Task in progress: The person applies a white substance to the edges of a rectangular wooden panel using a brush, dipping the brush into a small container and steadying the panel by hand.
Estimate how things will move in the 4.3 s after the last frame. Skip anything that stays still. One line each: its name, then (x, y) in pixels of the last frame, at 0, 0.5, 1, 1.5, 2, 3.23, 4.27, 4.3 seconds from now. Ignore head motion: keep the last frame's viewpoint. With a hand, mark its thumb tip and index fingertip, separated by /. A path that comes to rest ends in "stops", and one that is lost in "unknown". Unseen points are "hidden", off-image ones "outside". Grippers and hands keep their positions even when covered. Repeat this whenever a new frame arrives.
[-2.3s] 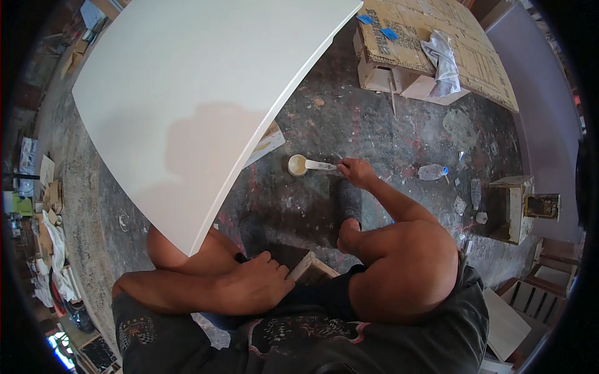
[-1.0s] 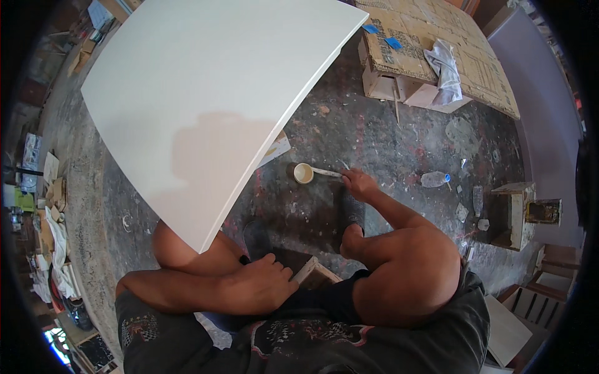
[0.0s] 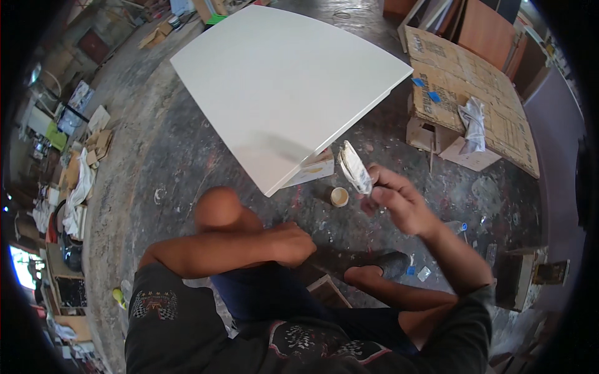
paintbrush with white bristles: (359, 178) (303, 209) (301, 210) (305, 206) (282, 235) (291, 211) (373, 148) (365, 155)
left hand: (292, 257)/(299, 255) (286, 258)/(286, 254) (291, 250)/(295, 248) (287, 251)/(289, 248) (288, 252)/(291, 249) (300, 251)/(300, 249) (288, 257)/(291, 256) (288, 257)/(291, 256)
right hand: (374, 193)/(362, 194) (318, 223)/(312, 222) (315, 228)/(310, 222) (313, 237)/(313, 232) (303, 263)/(307, 254) (315, 226)/(310, 218) (379, 178)/(377, 170) (379, 179)/(378, 172)

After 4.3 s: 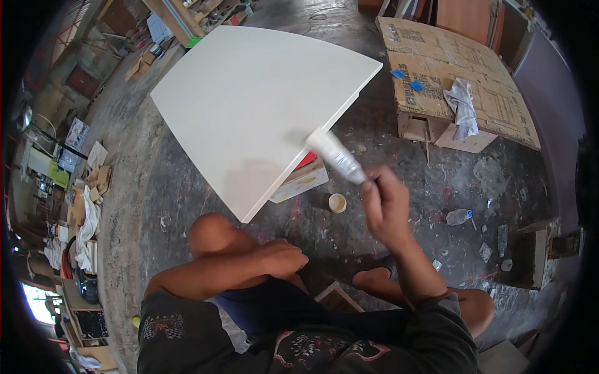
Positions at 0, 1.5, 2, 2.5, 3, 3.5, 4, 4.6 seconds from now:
paintbrush with white bristles: (344, 164) (392, 101) (404, 91) (368, 121) (359, 125) (385, 97) (368, 105) (347, 138)
right hand: (363, 186)/(360, 178) (409, 122)/(407, 122) (424, 111)/(420, 110) (386, 138)/(384, 134) (382, 138)/(380, 134) (399, 115)/(396, 115) (380, 125)/(372, 132) (371, 151)/(365, 153)

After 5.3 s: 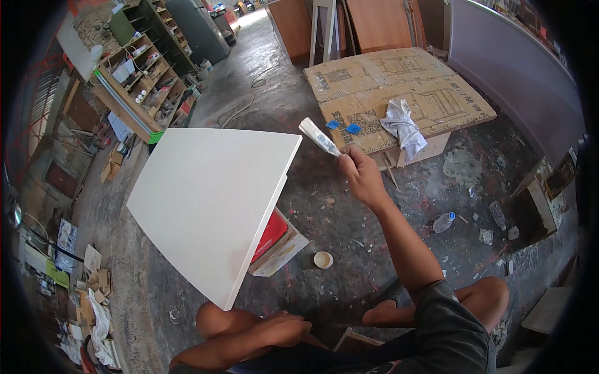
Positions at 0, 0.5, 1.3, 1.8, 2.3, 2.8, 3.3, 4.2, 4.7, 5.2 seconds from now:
paintbrush with white bristles: (325, 142) (300, 204) (310, 171) (290, 231) (276, 271) (277, 272) (296, 222) (315, 169) (313, 162) (320, 143)
right hand: (342, 157)/(343, 160) (319, 209)/(314, 215) (323, 185)/(317, 196) (306, 243)/(300, 252) (291, 282)/(290, 284) (295, 276)/(292, 269) (312, 235)/(312, 229) (329, 181)/(328, 179) (330, 175)/(328, 175) (336, 159)/(333, 163)

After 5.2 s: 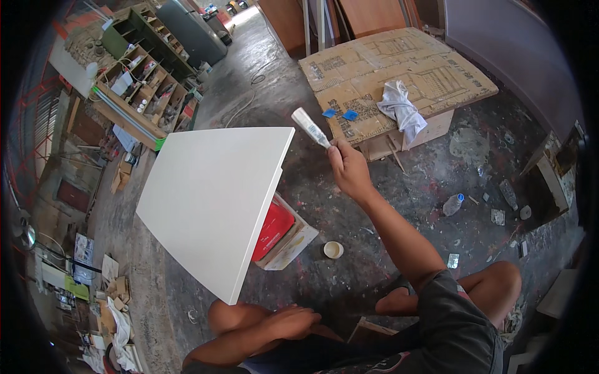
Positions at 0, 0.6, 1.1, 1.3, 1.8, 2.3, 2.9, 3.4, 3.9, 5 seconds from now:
paintbrush with white bristles: (315, 133) (303, 104) (295, 152) (290, 192) (256, 286) (273, 304) (269, 295) (273, 294) (271, 293) (338, 248)
white rectangular wooden panel: (215, 197) (214, 196) (211, 211) (211, 216) (214, 208) (222, 211) hidden hidden (218, 215) (213, 219)
left hand: (309, 328)/(313, 324) (243, 355)/(264, 339) unknown
right hand: (333, 148)/(331, 152) (315, 118)/(300, 130) (312, 166)/(296, 178) (308, 208)/(299, 220) (275, 296)/(271, 294) (294, 287)/(284, 282) (289, 277)/(281, 272) (294, 275)/(285, 269) (292, 274)/(285, 269) (348, 244)/(350, 239)

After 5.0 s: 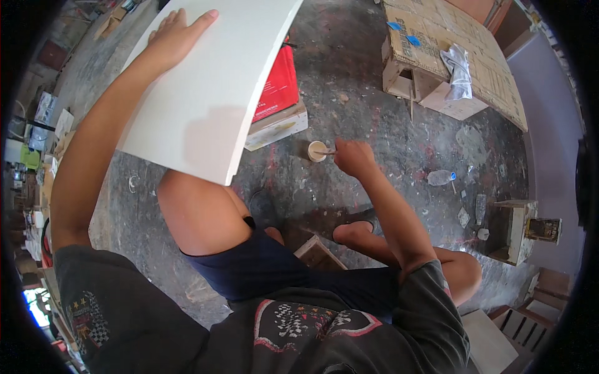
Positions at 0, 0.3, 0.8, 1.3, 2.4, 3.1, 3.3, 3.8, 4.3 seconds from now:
paintbrush with white bristles: (327, 152) (321, 153) (334, 156) (341, 165) (338, 160) (348, 154) (347, 130) (385, 78) (374, 72)
white rectangular wooden panel: (202, 70) (201, 75) (197, 78) (194, 68) (184, 51) (187, 48) (193, 41) (227, 28) (245, 26)
left hand: (213, 17)/(177, 10) (211, 24)/(175, 11) (206, 28)/(175, 12) (203, 28)/(175, 13) (170, 48)/(169, 18) (161, 58)/(171, 17) (158, 60)/(173, 14) (156, 57)/(184, 10) (229, 8)/outside
right hand: (339, 154)/(342, 149) (329, 152)/(329, 151) (345, 165)/(348, 158) (352, 174)/(356, 169) (347, 171)/(349, 163) (352, 166)/(356, 164) (354, 143)/(354, 140) (380, 99)/(370, 95) (375, 94)/(363, 91)

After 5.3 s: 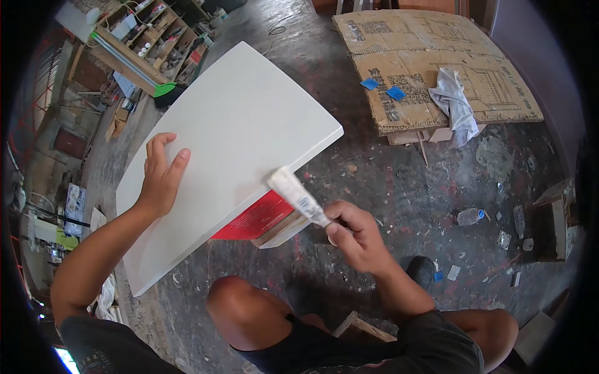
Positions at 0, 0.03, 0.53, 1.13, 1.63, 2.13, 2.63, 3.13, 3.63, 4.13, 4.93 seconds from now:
paintbrush with white bristles: (307, 205) (316, 199) (330, 187) (304, 214) (372, 169) (370, 167) (290, 209) (323, 190) (348, 164) (301, 198) (260, 249)
right hand: (335, 219)/(326, 216) (335, 222)/(326, 219) (337, 227)/(333, 224) (332, 251)/(333, 249) (388, 211)/(388, 211) (384, 208)/(382, 205) (316, 230)/(311, 222) (350, 206)/(348, 198) (355, 199)/(347, 198) (308, 232)/(304, 230) (286, 277)/(289, 274)

